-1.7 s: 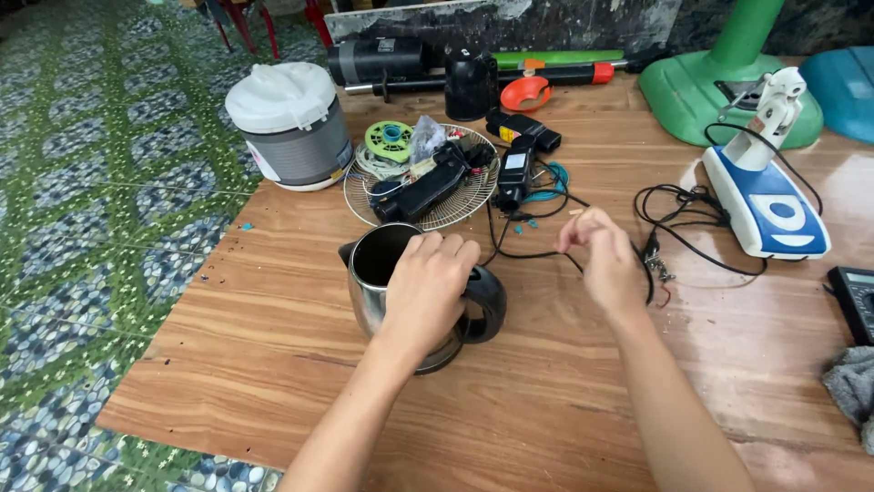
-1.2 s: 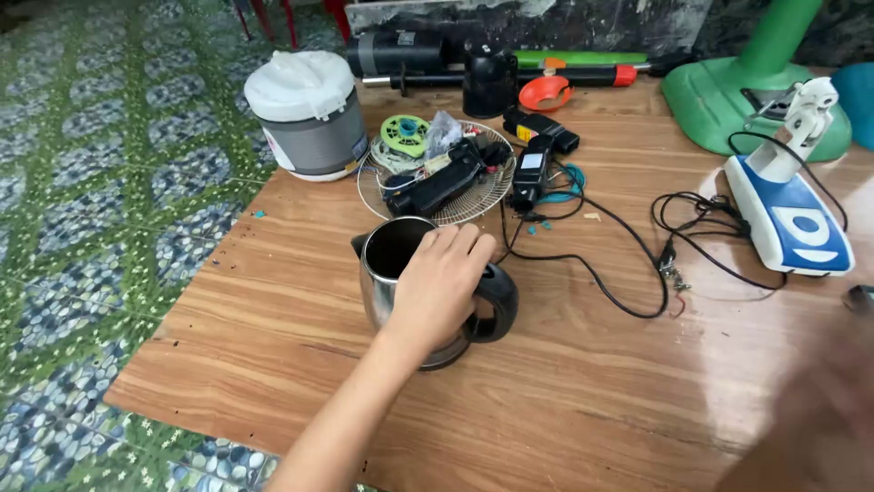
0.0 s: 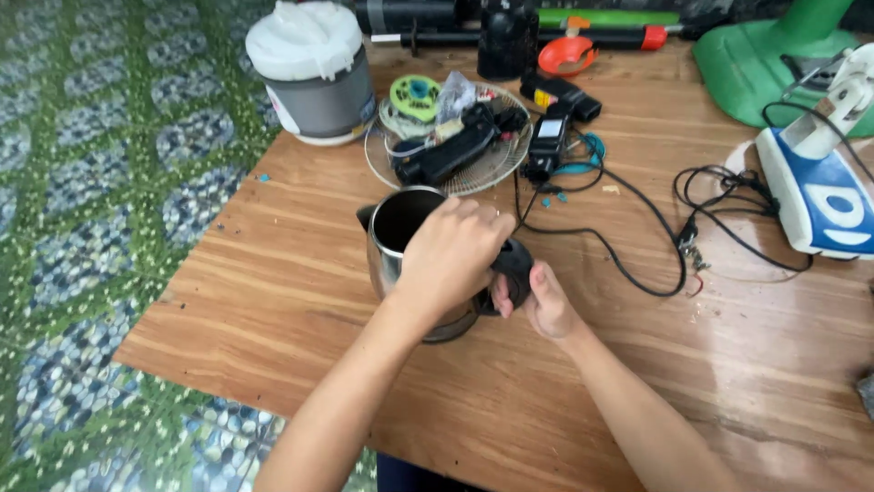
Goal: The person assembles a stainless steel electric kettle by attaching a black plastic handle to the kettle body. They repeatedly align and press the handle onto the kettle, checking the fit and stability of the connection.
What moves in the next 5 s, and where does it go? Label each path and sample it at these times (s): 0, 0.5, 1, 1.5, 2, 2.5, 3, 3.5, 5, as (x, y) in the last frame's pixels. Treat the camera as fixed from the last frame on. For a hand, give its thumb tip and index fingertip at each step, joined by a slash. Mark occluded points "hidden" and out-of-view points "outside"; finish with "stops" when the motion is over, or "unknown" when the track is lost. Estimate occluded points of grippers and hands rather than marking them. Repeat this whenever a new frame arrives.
stainless steel electric kettle: (426, 267) (423, 266) (426, 273) (424, 268) (425, 266) (422, 264) (424, 265) (421, 264) (451, 258)
black plastic handle cover: (509, 257) (509, 254) (489, 244) (488, 242) (492, 247) (494, 247) (502, 260) (502, 261) (526, 228)
left hand: (484, 261)/(501, 233) (478, 253)/(498, 233) (461, 261)/(466, 213) (465, 252)/(492, 221) (469, 273)/(466, 218) (470, 269)/(472, 226) (506, 252)/(511, 244) (506, 249)/(512, 241) (504, 257)/(487, 190)
right hand: (540, 263)/(499, 298) (562, 246)/(493, 267) (533, 256)/(499, 279) (534, 256)/(499, 290) (527, 256)/(497, 286) (527, 258)/(493, 289) (526, 260)/(497, 293) (536, 264)/(498, 304) (539, 237)/(538, 204)

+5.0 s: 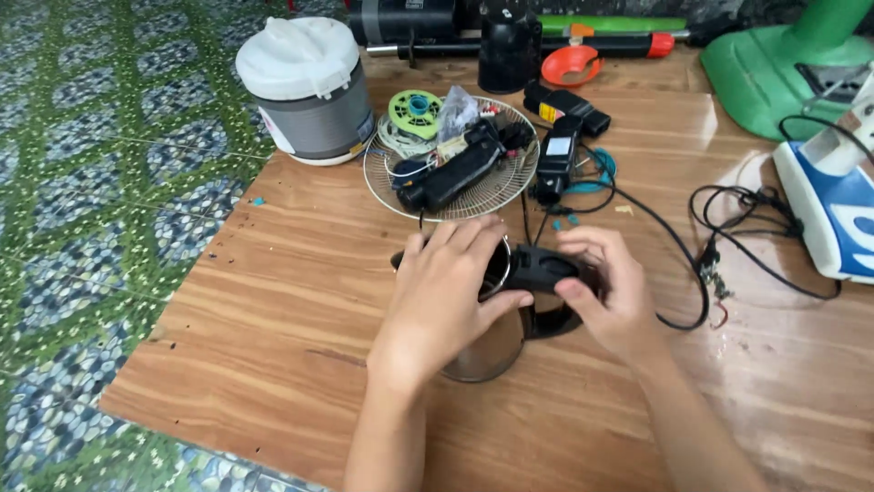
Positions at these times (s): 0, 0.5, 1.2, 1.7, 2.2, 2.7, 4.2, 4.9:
stainless steel electric kettle: (467, 303) (457, 293) (482, 297) (479, 299) (461, 293) stops
black plastic handle cover: (549, 269) (539, 269) (536, 276) (547, 275) (545, 275) (542, 275) (544, 282) (546, 289)
left hand: (526, 303)/(506, 229) (529, 291)/(512, 250) (498, 292)/(516, 247) (521, 298)/(523, 254) (521, 304)/(521, 247) (527, 302)/(508, 256) (520, 285)/(523, 250) (518, 297)/(519, 255)
right hand: (565, 282)/(560, 241) (540, 282)/(534, 250) (531, 303)/(541, 252) (562, 300)/(546, 252) (554, 309)/(550, 255) (552, 302)/(551, 251) (538, 302)/(538, 259) (563, 331)/(550, 270)

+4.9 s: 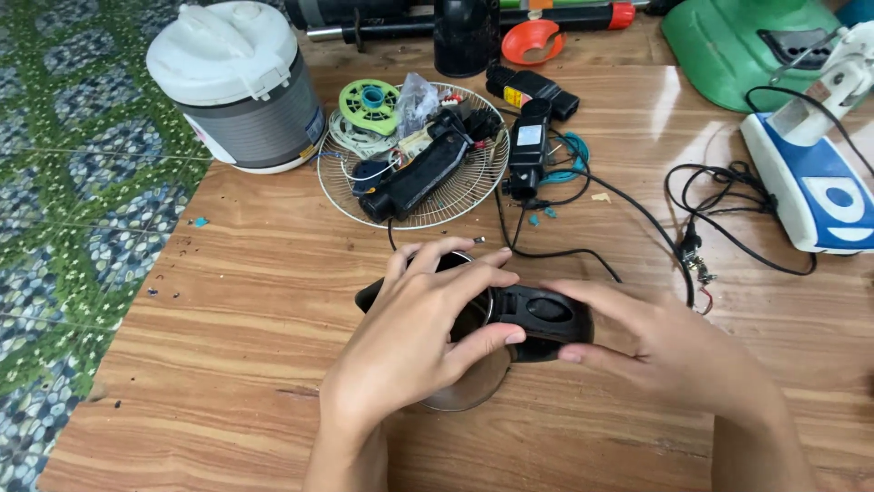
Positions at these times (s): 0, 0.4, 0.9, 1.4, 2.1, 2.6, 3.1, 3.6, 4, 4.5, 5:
stainless steel electric kettle: (445, 331) (446, 329) (451, 331) (453, 332) (456, 339) (463, 343) (459, 346) (454, 339) (452, 338) (461, 330) (461, 332)
black plastic handle cover: (544, 312) (542, 310) (581, 277) (559, 303) (550, 313) (535, 317) (541, 314) (541, 309) (543, 326) (538, 314) (540, 303)
left hand: (520, 336)/(514, 283) (516, 343)/(515, 279) (544, 323)/(528, 280) (533, 318)/(524, 304) (509, 326)/(508, 293) (508, 340)/(513, 282) (532, 339)/(523, 286) (529, 336)/(525, 285) (516, 334)/(543, 293) (500, 324)/(511, 293) (522, 327)/(530, 275)
right hand: (567, 358)/(545, 290) (558, 348)/(553, 290) (596, 323)/(587, 266) (574, 347)/(564, 292) (577, 361)/(570, 302) (560, 359)/(550, 301) (568, 351)/(546, 294) (569, 302)/(535, 288) (541, 302)/(536, 299) (565, 304)/(550, 332) (569, 315)/(540, 340)

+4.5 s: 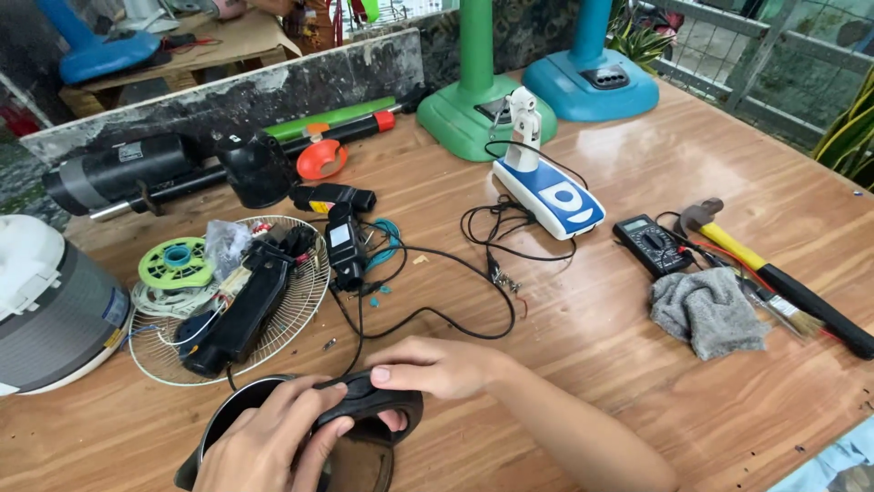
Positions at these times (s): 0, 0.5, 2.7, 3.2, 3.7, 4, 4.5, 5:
stainless steel electric kettle: (298, 448) (298, 450) hidden (297, 482) outside (297, 486) (272, 468) (257, 478)
black plastic handle cover: (366, 394) (361, 384) hidden (362, 402) (371, 419) (374, 422) (372, 410) (352, 418)
left hand: (340, 420)/(342, 386) (340, 416)/(336, 367) unknown
right hand: (370, 376)/(381, 404) (390, 381)/(390, 412) outside outside (403, 430)/(402, 447) (408, 432)/(400, 461) (408, 408)/(405, 457) (385, 408)/(387, 450)

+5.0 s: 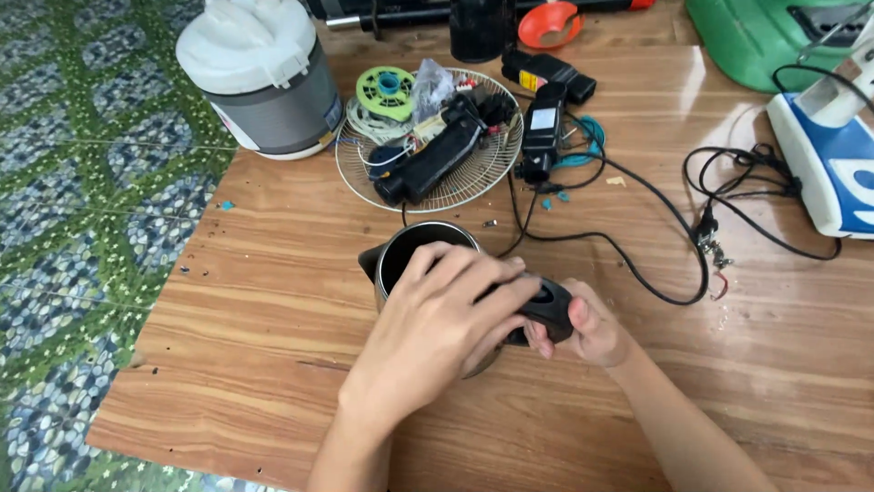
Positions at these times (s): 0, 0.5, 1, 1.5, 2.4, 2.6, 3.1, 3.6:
stainless steel electric kettle: (442, 301) (443, 301) (444, 302) (443, 302) hidden hidden (456, 329) (463, 345)
black plastic handle cover: (538, 298) (536, 296) (536, 294) (535, 300) hidden hidden (555, 328) (566, 350)
left hand: (528, 316)/(533, 279) (537, 320)/(513, 297) (539, 320)/(516, 285) (534, 323)/(533, 288) unknown
right hand: (573, 306)/(539, 339) (546, 286)/(542, 334) (548, 292)/(548, 337) (543, 293)/(543, 330) outside outside outside outside

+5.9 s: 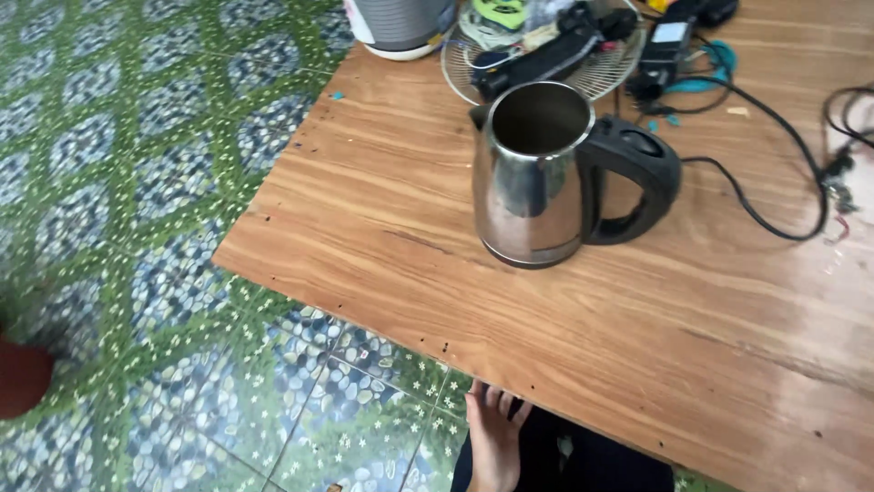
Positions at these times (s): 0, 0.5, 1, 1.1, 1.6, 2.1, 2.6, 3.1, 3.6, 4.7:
stainless steel electric kettle: (535, 178) (535, 178) (535, 178) (535, 178) (542, 163) (565, 165) (567, 165) (583, 143) (569, 149) (581, 134)
black plastic handle cover: (635, 145) (635, 145) (635, 145) (635, 145) (633, 133) (673, 134) (681, 114) (713, 88) (692, 104) (708, 79)
left hand: (465, 397)/(481, 370) (499, 396)/(489, 391) (532, 467)/(535, 470) outside (573, 181)/(590, 78) (616, 180)/(608, 89) (675, 165)/(680, 114) (679, 133)/(680, 119) (677, 137)/(655, 129) (673, 139)/(677, 126)

